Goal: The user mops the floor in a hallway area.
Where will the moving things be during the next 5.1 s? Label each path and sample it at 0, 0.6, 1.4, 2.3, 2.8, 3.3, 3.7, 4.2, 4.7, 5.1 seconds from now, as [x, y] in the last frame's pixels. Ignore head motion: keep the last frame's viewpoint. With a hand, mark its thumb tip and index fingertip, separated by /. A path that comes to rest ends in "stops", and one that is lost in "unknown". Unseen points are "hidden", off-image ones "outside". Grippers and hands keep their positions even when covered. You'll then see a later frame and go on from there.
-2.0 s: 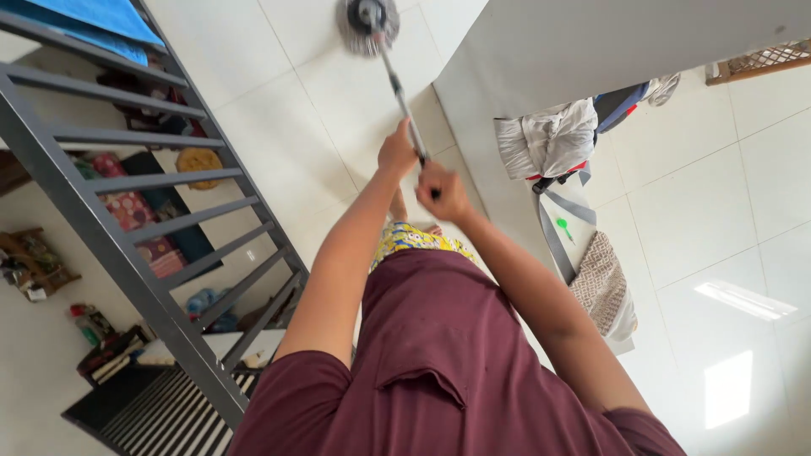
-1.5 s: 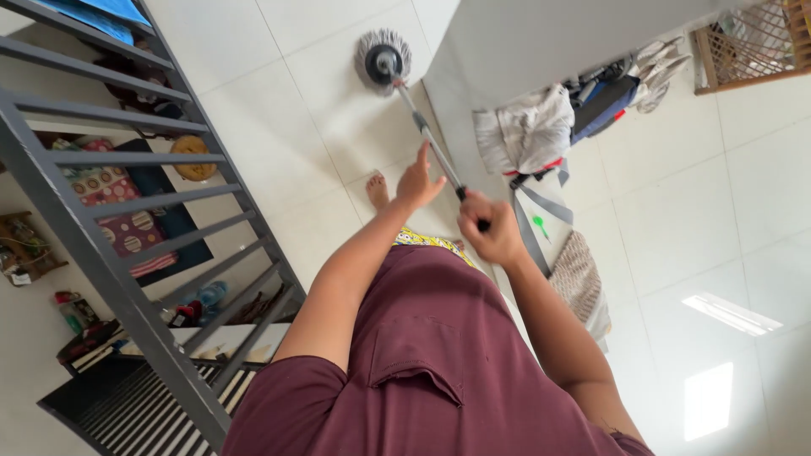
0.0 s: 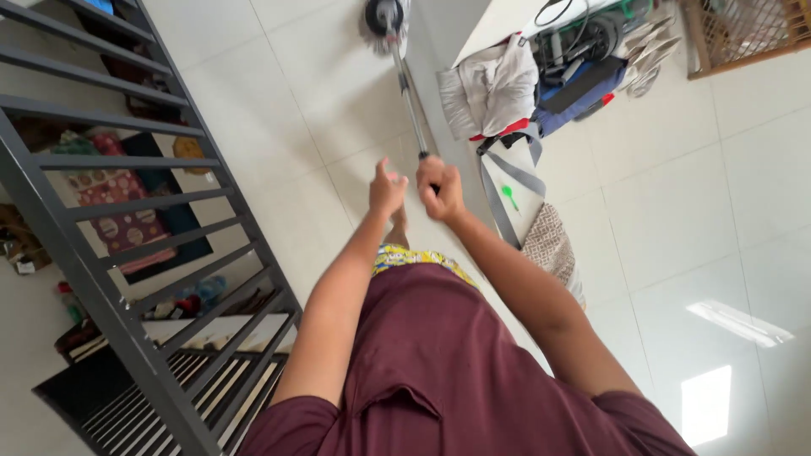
spin mop with round gray head: [404, 84] [478, 255] [440, 192] [441, 316] [364, 203] [329, 204] [354, 315] [257, 189] [204, 184] [222, 328]
left hand: [406, 180]/[386, 159] [500, 271]/[479, 247] [456, 200]/[449, 203] [470, 317]/[456, 308] [404, 239]/[391, 209] [381, 254]/[364, 231] [406, 309]/[377, 283] [313, 215]/[304, 193] [267, 227]/[238, 202] [303, 353]/[299, 342]
right hand: [424, 188]/[427, 189] [549, 393]/[558, 393] [490, 320]/[493, 317] outside [416, 277]/[422, 282] [383, 274]/[390, 283] outside [288, 280]/[295, 281] [228, 270]/[236, 274] outside/[253, 449]

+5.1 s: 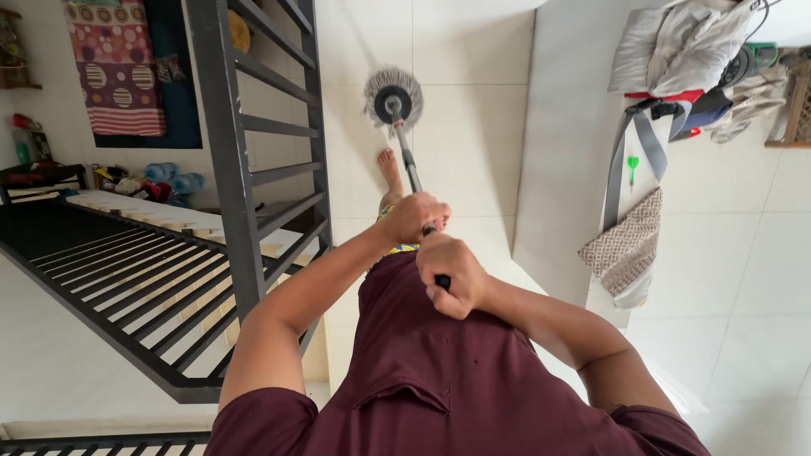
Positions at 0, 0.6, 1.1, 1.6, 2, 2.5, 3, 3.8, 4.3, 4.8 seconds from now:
spin mop with round gray head: [409, 161] [379, 17] outside [362, 213] [335, 259] [333, 138] [328, 178] [310, 115] outside outside
left hand: [447, 229]/[447, 216] [418, 108]/[411, 101] [381, 56]/[373, 46] [423, 202]/[417, 218] [365, 233]/[363, 234] [380, 133]/[380, 136] [371, 153]/[374, 159] [361, 119]/[364, 119] outside [359, 19]/[350, 14]
right hand: [436, 291]/[441, 282] [405, 134]/[410, 133] [365, 94]/[370, 95] [459, 281]/[461, 276] [414, 304]/[414, 296] [414, 225]/[415, 218] [421, 180]/[422, 175] [405, 137]/[402, 127] outside outside

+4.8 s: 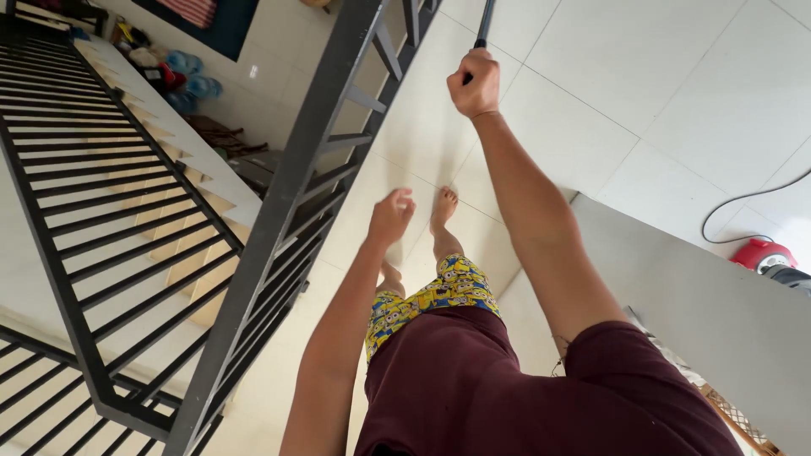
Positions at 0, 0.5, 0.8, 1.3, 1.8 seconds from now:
spin mop with round gray head: [488, 15] [380, 207] [340, 313] [387, 276] [320, 403]
left hand: [414, 205]/[410, 191] [379, 256]/[377, 230] [359, 319]/[356, 304] [377, 321]/[376, 298] [337, 404]/[328, 378]
right hand: [458, 74]/[463, 80] [346, 309]/[349, 310] outside [340, 363]/[348, 369] outside

